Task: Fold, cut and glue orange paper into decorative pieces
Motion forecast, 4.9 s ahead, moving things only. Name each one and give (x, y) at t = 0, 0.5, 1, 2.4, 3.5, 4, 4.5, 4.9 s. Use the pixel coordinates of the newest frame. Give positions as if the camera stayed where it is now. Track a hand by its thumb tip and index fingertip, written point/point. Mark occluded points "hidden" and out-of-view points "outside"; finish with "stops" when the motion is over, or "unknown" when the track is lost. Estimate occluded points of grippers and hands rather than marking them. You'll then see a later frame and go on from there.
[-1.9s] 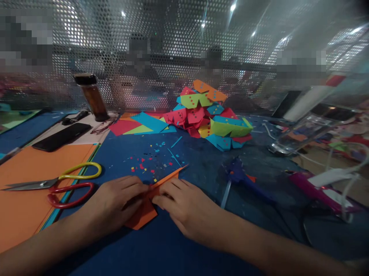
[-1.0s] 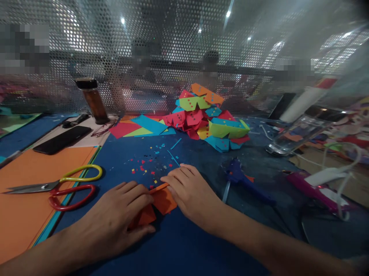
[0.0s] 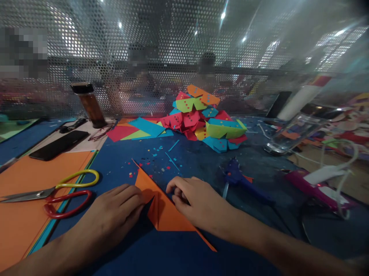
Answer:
folded orange paper piece: (159, 204) (160, 213) (158, 209) stops
left hand: (141, 204)/(148, 206) (141, 200)/(146, 207) (138, 199)/(142, 207) (138, 199)/(141, 205) (139, 198)/(140, 206) (141, 198)/(141, 206) (139, 197)/(143, 200) (141, 200)/(150, 203)
right hand: (177, 194)/(169, 193) (161, 203)/(155, 202) (161, 193)/(157, 195) (154, 198)/(151, 198) (153, 199)/(153, 197) (154, 197)/(153, 197) (155, 196)/(153, 197) (158, 196)/(153, 197)

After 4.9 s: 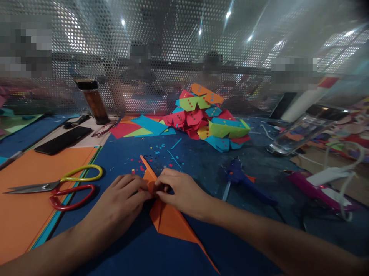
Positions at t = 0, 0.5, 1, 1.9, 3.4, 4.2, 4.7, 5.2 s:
folded orange paper piece: (160, 205) (161, 207) (160, 207) (160, 209) (160, 208) (161, 208) (162, 201) (164, 189)
left hand: (144, 195)/(153, 199) (144, 198)/(152, 203) (146, 198)/(150, 206) (145, 201)/(154, 203) (138, 195)/(142, 209) (139, 196)/(144, 208) (137, 193)/(143, 205) (134, 182)/(143, 186)
right hand: (160, 192)/(156, 193) (160, 192)/(155, 193) (159, 193)/(155, 192) (161, 193)/(152, 190) (163, 192)/(153, 191) (162, 192)/(154, 191) (163, 184)/(164, 185) (169, 180)/(169, 183)

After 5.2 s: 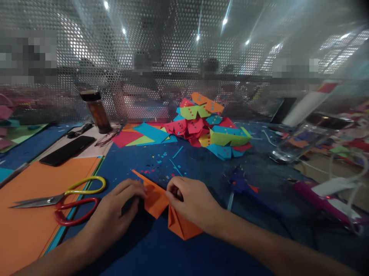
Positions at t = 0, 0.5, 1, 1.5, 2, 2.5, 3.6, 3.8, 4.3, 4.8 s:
folded orange paper piece: (166, 202) (162, 204) (165, 199) (163, 204) (157, 182) (158, 180) (160, 187) (159, 188) (156, 194) (155, 196)
blue hot glue gun: (239, 184) (239, 184) (239, 184) (239, 184) (240, 185) (241, 185) (196, 162) (191, 175) (180, 195) (176, 198)
left hand: (137, 195)/(145, 199) (143, 186)/(141, 182) (134, 179)/(130, 168) (139, 191)/(147, 191) (132, 186)/(134, 186) (135, 187)/(131, 195) (135, 186)/(136, 192) (136, 187)/(137, 193) stops
right hand: (171, 192)/(171, 195) (166, 196)/(164, 197) (167, 188)/(165, 191) (166, 195)/(164, 196) (217, 171)/(215, 166) (256, 197)/(254, 191) (190, 171)/(185, 177) (182, 185)/(180, 185) (176, 203)/(175, 196) (173, 209)/(172, 196)

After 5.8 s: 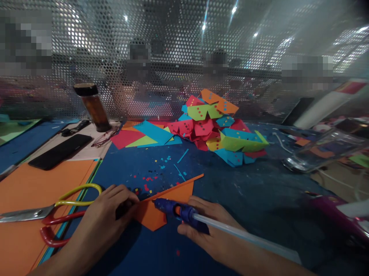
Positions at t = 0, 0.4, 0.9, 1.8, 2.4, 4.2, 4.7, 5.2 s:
folded orange paper piece: (159, 210) (159, 209) (161, 206) (162, 203) (163, 202) (163, 201) (163, 202) (165, 204)
blue hot glue gun: (180, 212) (183, 211) (187, 208) (192, 205) (195, 204) hidden (215, 189) (235, 202)
right hand: (178, 228)/(178, 224) (182, 224)/(181, 222) (188, 223)/(184, 218) (195, 217)/(193, 216) (199, 214)/(198, 210) unknown

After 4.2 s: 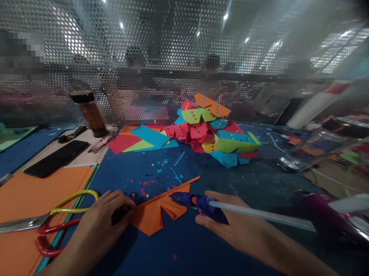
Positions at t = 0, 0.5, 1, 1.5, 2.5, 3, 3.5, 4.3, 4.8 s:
blue hot glue gun: hidden (209, 191) (230, 203) (228, 199) (225, 191) stops
left hand: (132, 208)/(134, 211) (132, 208)/(135, 212) (132, 208)/(135, 212) (131, 209)/(134, 212) (132, 209)/(139, 210) (131, 214)/(139, 218) (126, 219)/(145, 214) (135, 205)/(157, 201) (138, 203)/(162, 199)

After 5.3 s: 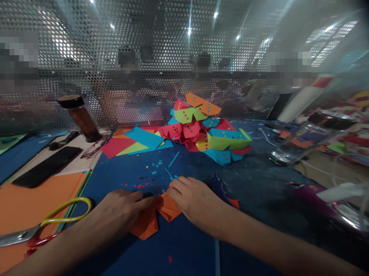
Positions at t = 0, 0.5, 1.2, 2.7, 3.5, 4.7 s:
left hand: (135, 204)/(159, 198) (137, 204)/(161, 197) (132, 209)/(153, 203) (126, 214)/(155, 205) (138, 202)/(159, 200) (141, 200)/(159, 199)

